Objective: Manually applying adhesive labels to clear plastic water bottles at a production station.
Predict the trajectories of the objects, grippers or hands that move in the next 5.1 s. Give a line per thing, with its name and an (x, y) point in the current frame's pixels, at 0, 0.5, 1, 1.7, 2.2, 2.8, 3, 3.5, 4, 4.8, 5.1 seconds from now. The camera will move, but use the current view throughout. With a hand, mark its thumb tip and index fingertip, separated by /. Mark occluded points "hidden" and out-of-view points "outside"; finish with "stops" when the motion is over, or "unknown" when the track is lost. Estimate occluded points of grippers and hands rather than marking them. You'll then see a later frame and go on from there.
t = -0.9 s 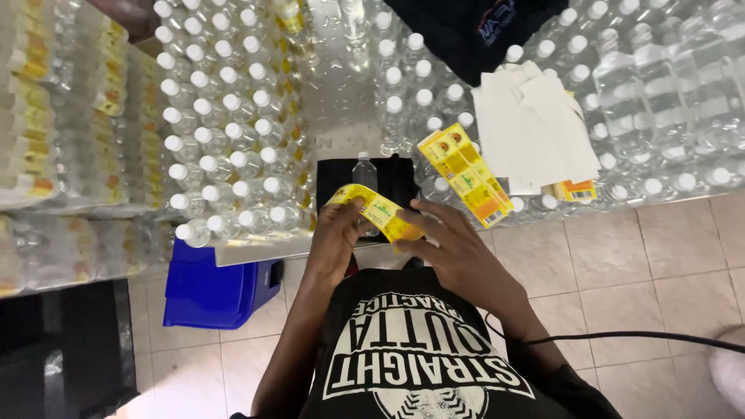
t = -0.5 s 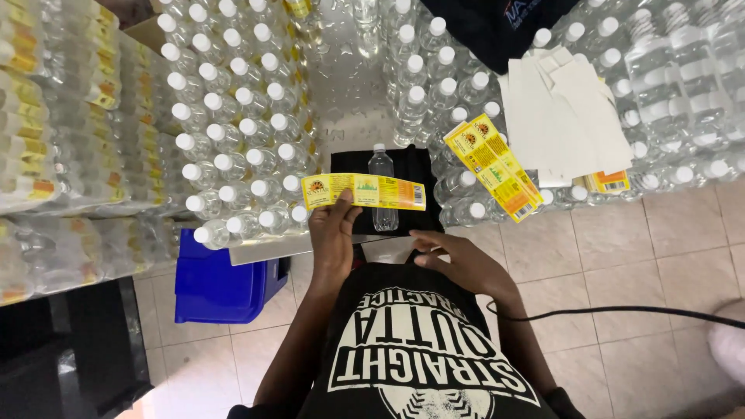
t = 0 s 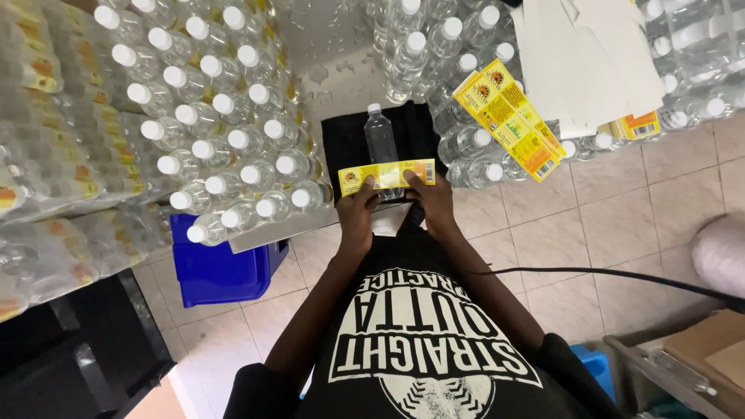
clear plastic bottle with white cap: (383, 154) (383, 154) (383, 154) (383, 154) (384, 145) (361, 163) (359, 164) (382, 181) (463, 202) (546, 191) (507, 188)
yellow adhesive label: (387, 176) (388, 173) (388, 173) (388, 174) (389, 166) (392, 174) (401, 176) (423, 204) (453, 210) (507, 221) (479, 218)
left hand: (374, 177)/(370, 179) (375, 174)/(369, 180) (375, 175)/(368, 181) (378, 177)/(370, 182) (380, 171)/(370, 172) (328, 133)/(324, 122) (347, 141)/(329, 130) (394, 167)/(360, 142) (522, 234)/(501, 166) (533, 221)/(516, 174) (517, 234)/(482, 180)
right hand: (404, 170)/(408, 173) (401, 167)/(406, 168) (402, 169)/(407, 169) (397, 170)/(403, 172) (390, 166)/(413, 157) (396, 195)/(426, 137) (393, 203)/(405, 162) (407, 203)/(407, 175) (438, 228)/(469, 170) (517, 221)/(554, 163) (493, 227)/(519, 156)

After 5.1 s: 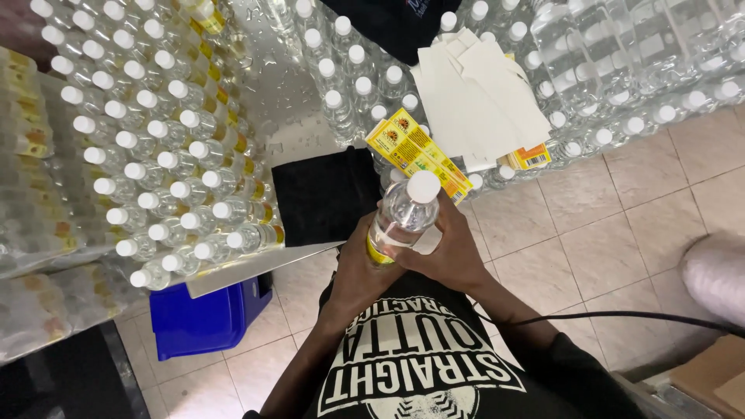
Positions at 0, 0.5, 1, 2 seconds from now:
clear plastic bottle with white cap: (403, 219) (325, 206) (227, 48) (197, 20)
yellow adhesive label: (381, 248) (313, 235) (228, 75) (204, 37)
left hand: (420, 261)/(390, 213) (359, 242)/(338, 190) (337, 245)/(340, 222) (330, 248)/(337, 235)
right hand: (387, 255)/(408, 190) (307, 237)/(322, 171) (221, 72)/(232, 17) unknown

